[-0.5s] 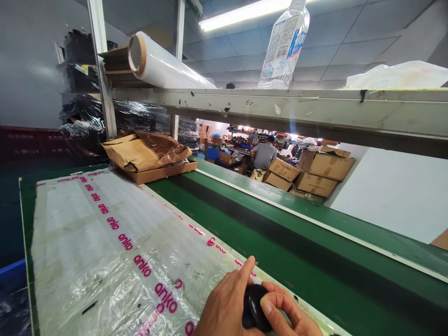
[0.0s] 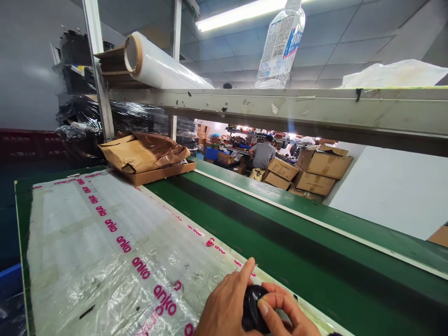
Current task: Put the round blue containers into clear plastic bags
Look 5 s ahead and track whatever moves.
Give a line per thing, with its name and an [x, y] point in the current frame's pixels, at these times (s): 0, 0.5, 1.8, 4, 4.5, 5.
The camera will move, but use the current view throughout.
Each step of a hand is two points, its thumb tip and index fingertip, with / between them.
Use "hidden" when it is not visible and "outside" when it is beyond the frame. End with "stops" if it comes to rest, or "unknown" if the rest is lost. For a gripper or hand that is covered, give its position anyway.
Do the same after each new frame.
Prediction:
round blue container with black lid: [255, 308] [264, 306] outside hidden outside outside
round blue container with black lid: hidden outside [304, 325] hidden outside outside
left hand: outside/[252, 262] [245, 333]/[251, 264] [251, 325]/[272, 264] unknown

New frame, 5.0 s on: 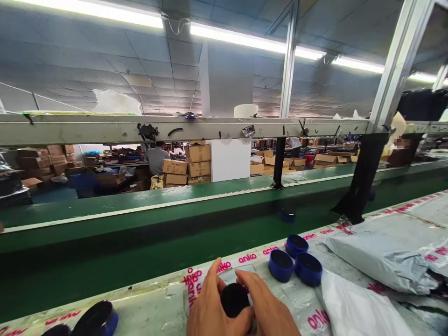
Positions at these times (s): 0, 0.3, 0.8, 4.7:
round blue container with black lid: [234, 301] [227, 311] [226, 315] [227, 316]
left hand: [236, 310]/[216, 262] [218, 304]/[216, 299] [222, 310]/[223, 326] [225, 329]/[222, 306]
right hand: [247, 332]/[232, 279] outside/[220, 283] [226, 303]/[221, 300] [231, 307]/[231, 301]

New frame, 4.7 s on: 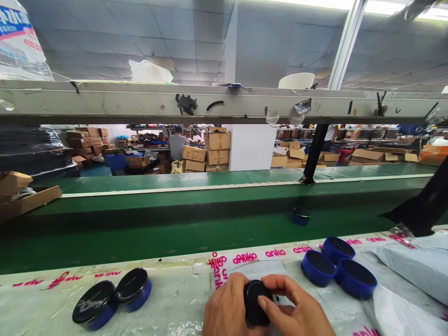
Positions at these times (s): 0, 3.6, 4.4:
left hand: [255, 314]/[250, 292] [24, 280]/[18, 287] [111, 268]/[110, 273]

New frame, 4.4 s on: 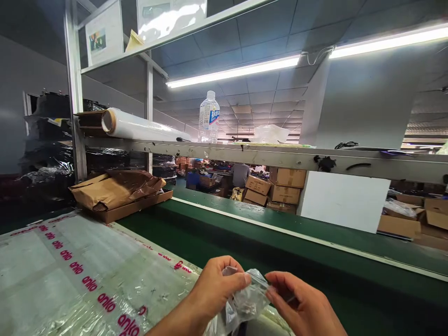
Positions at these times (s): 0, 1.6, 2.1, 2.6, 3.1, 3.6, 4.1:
round blue container with black lid: hidden [246, 319] [249, 319] [251, 313] [253, 299] [260, 308] [256, 305]
clear plastic bag: [246, 299] [244, 300] [248, 306] [252, 298] [253, 294] [259, 311] [257, 315]
left hand: [249, 275]/[243, 279] [225, 315]/[230, 317] [242, 322]/[230, 326] [236, 321]/[237, 317] [238, 305]/[240, 302] [236, 289]/[241, 290] [247, 284]/[247, 279]

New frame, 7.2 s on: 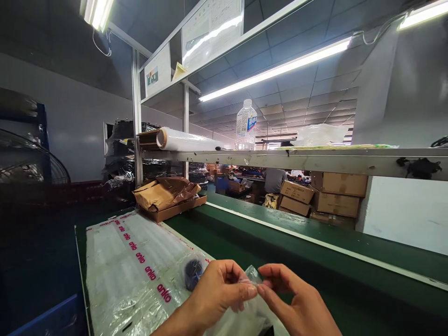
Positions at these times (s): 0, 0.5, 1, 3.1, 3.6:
clear plastic bag: [249, 304] [240, 312] [251, 314] [256, 330] [259, 324]
left hand: [259, 289]/[246, 287] [256, 286]/[245, 289] [254, 281]/[240, 286] [245, 308]/[250, 309] [245, 324]/[259, 312]
right hand: [258, 282]/[259, 279] [260, 277]/[260, 289] [269, 282]/[269, 295] unknown

